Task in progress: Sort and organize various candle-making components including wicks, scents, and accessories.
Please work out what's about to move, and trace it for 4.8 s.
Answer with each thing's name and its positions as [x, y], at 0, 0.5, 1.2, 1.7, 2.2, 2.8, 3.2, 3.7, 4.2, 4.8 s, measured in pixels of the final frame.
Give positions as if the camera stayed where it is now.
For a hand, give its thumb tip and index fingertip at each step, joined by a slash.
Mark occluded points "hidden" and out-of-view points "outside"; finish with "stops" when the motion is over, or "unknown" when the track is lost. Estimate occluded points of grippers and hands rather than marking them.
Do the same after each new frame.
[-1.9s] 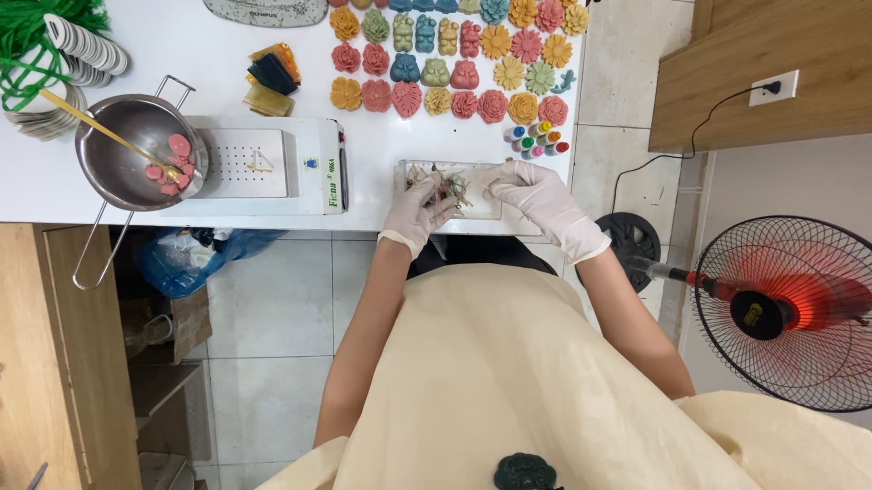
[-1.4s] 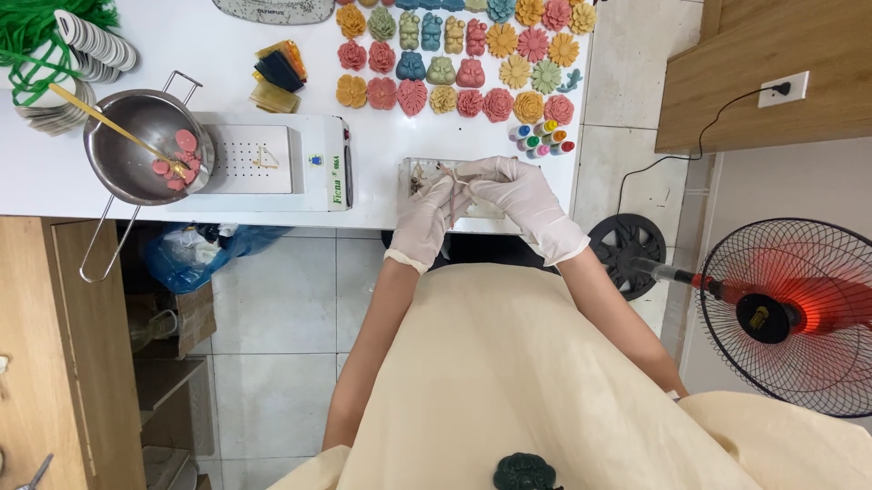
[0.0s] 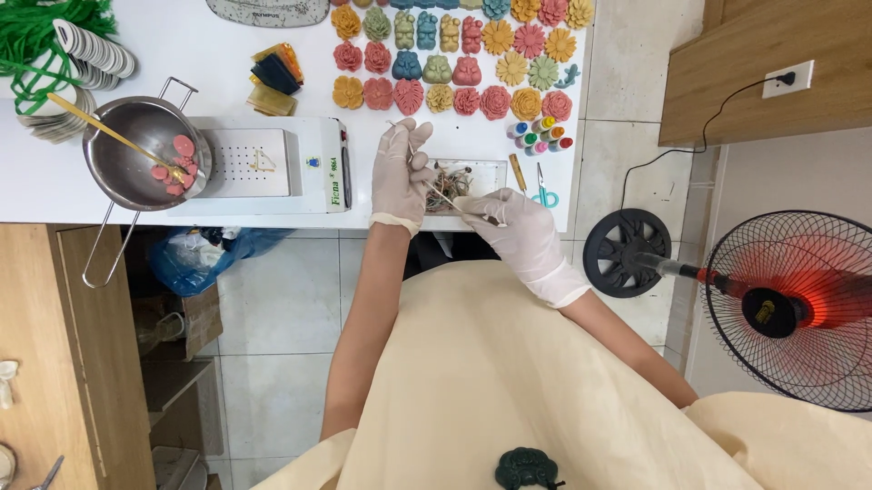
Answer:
small bunch of colored wicks: [433, 188] [463, 163] [467, 164] [474, 178] [470, 176] [480, 194] [478, 175] [423, 228] [412, 256] [370, 222]
left hand: [399, 128]/[408, 122] [461, 154]/[470, 155] [478, 180]/[488, 181] [473, 186]/[482, 191] [473, 184]/[484, 199] [469, 224]/[479, 245] [460, 217]/[491, 220] [411, 222]/[433, 208] [398, 240]/[404, 240] [371, 221]/[381, 224]
right hand: [469, 217]/[465, 200] [487, 178]/[483, 163] [499, 165]/[495, 153] [484, 173]/[474, 169] [479, 176]/[476, 179] [492, 165]/[490, 170] [494, 158]/[492, 163] [431, 254]/[426, 238] [438, 279]/[405, 268] [462, 201]/[467, 192]

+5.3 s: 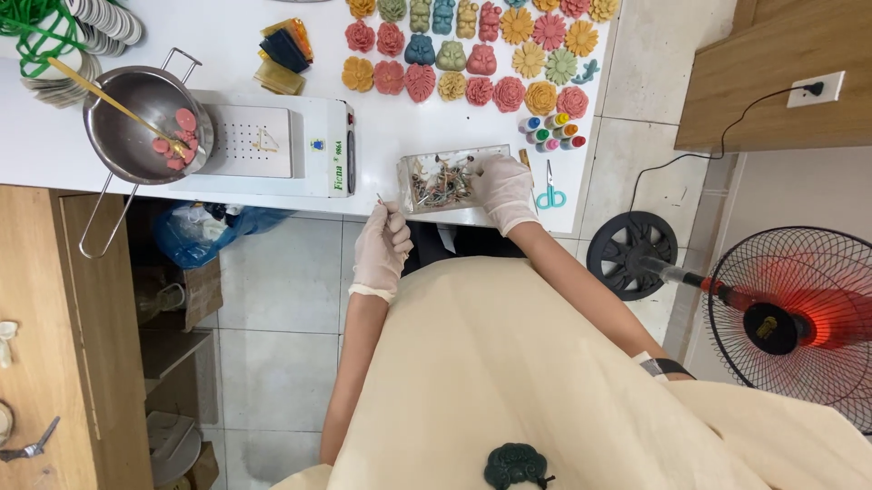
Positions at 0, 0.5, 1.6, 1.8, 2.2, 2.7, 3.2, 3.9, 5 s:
clear plastic box of wicks: [454, 180] [453, 179] [475, 186] stops
small bunch of colored wicks: [384, 207] [395, 207] hidden hidden [457, 170] [410, 158] [454, 182] [444, 131] [392, 117]
left hand: [380, 204]/[392, 209] [392, 203]/[402, 207] [462, 201]/[463, 208] [459, 187]/[468, 197] [447, 152]/[456, 155] [390, 130]/[404, 137] [455, 189]/[459, 212] [435, 124]/[458, 116] [349, 52]/[368, 57]
right hand: [473, 175]/[477, 172] [500, 174]/[503, 174] [553, 145]/[545, 141] [550, 150]/[540, 146] [503, 183]/[492, 176] [488, 185]/[488, 169] [466, 170]/[455, 171] [460, 133]/[457, 130] [457, 162]/[449, 153]

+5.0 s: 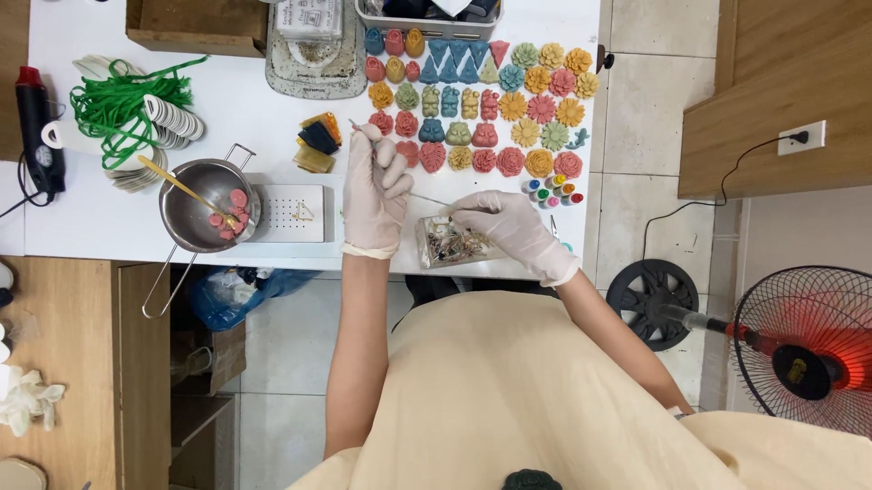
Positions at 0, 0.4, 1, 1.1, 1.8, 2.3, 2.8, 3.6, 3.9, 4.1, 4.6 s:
small bunch of colored wicks: [398, 184] [444, 206] [467, 187] [471, 188] [436, 202] [424, 195] [421, 197] [363, 232] [371, 247] [380, 252] [444, 211]
left hand: [359, 135]/[375, 138] [416, 157]/[429, 165] [464, 190]/[475, 206] [466, 193]/[477, 211] [425, 176]/[436, 184] [413, 176]/[423, 175] [399, 168]/[411, 177] [336, 213]/[353, 224] [347, 223]/[361, 233] [361, 222]/[373, 232] [444, 205]/[456, 218]
right hand: [457, 217]/[450, 210] [482, 201]/[476, 184] [481, 180]/[482, 171] [482, 177]/[479, 168] [464, 208]/[462, 194] [448, 217]/[443, 212] [449, 222]/[451, 211] [475, 245]/[474, 233] [450, 232]/[452, 218] [468, 225]/[465, 217] [481, 212]/[480, 208]

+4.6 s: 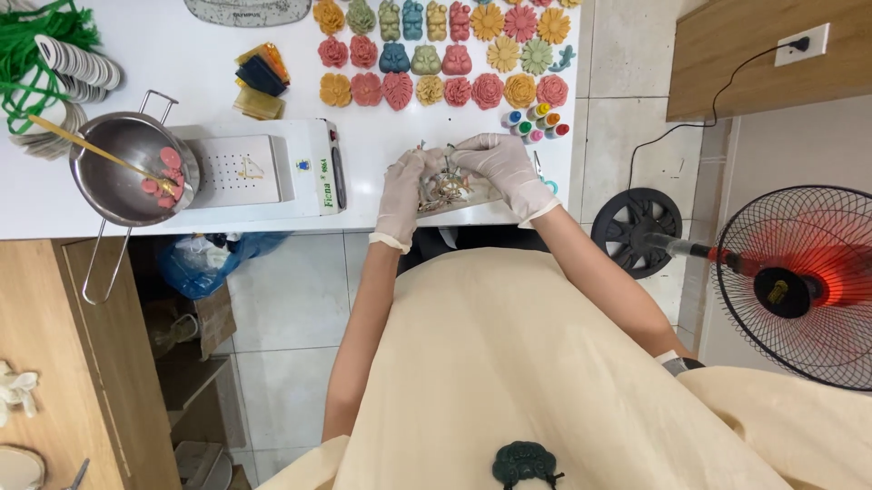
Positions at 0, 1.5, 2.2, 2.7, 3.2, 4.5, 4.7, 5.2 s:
small bunch of colored wicks: [416, 161] [429, 143] [378, 164] [367, 203] [360, 225] [413, 168] [418, 164] [417, 157]
left hand: [414, 153]/[429, 167] [395, 133]/[409, 111] [352, 153]/[362, 135] [336, 194]/[347, 176] [327, 216]/[341, 196] [393, 148]/[407, 137] [401, 143]/[414, 131] [394, 141]/[406, 121]
right hand: [456, 158]/[455, 154] [459, 141]/[462, 144] [465, 180]/[470, 180] [422, 135]/[430, 126] [407, 123]/[416, 119] [433, 186]/[430, 171] [435, 186]/[430, 175] [441, 158]/[438, 149]

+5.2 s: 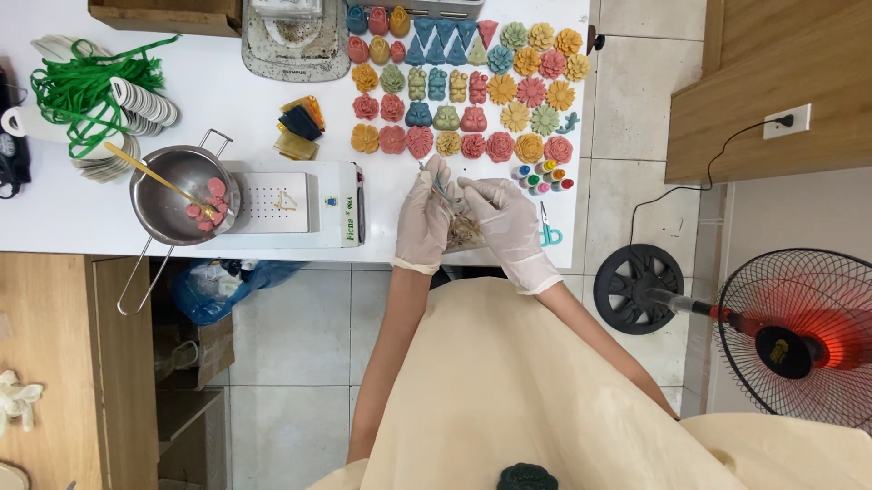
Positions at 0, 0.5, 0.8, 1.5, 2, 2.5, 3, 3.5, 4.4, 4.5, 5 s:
small bunch of colored wicks: [443, 193] [436, 182] [432, 185] [430, 187] [421, 202] [423, 218] [427, 208] [435, 194] [425, 171] [417, 173] [417, 177]
left hand: [423, 177]/[435, 160] [426, 176]/[437, 160] [420, 175]/[431, 158] [411, 190]/[411, 170] [429, 201]/[435, 202] [414, 212]/[416, 214] [407, 205]/[409, 209] [409, 193]/[414, 193] [398, 177]/[400, 179] [398, 177]/[400, 178] [404, 181]/[406, 182]
right hand: [468, 196]/[466, 187] [437, 201]/[437, 196] [434, 194]/[426, 198] [439, 198]/[435, 211] [428, 219]/[417, 209] [440, 222]/[432, 221] [452, 207]/[447, 202] [459, 192]/[456, 187] [436, 180]/[439, 163] [420, 187]/[422, 162] [431, 183]/[436, 177]

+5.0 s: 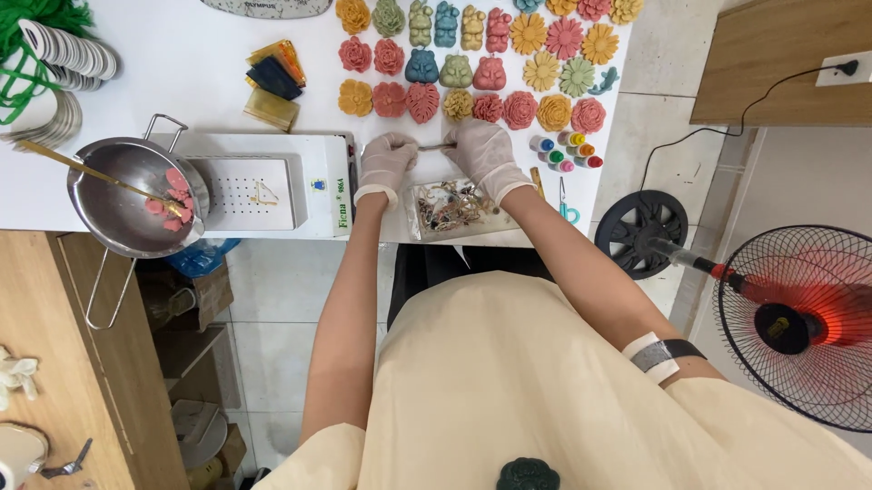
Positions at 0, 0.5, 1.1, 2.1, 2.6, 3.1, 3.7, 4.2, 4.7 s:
clear plastic box of wicks: [462, 208] [462, 208] [462, 208] [467, 206] [471, 206] stops
small bunch of colored wicks: [432, 147] [442, 144] [440, 149] [450, 155] stops
left hand: [415, 148]/[417, 147] [419, 149]/[416, 146] [418, 166]/[417, 140] [410, 226]/[405, 211] [416, 229]/[412, 216] [459, 219]/[451, 184] [482, 190]/[483, 186] [478, 200]/[469, 212] [476, 217]/[486, 230]
right hand: [446, 151]/[452, 144] [459, 151]/[459, 139] [459, 159]/[463, 130] [490, 195]/[494, 188] [491, 210]/[502, 204] [503, 215]/[503, 206] [508, 219]/[505, 213] [514, 209]/[510, 208] [498, 219]/[494, 211]

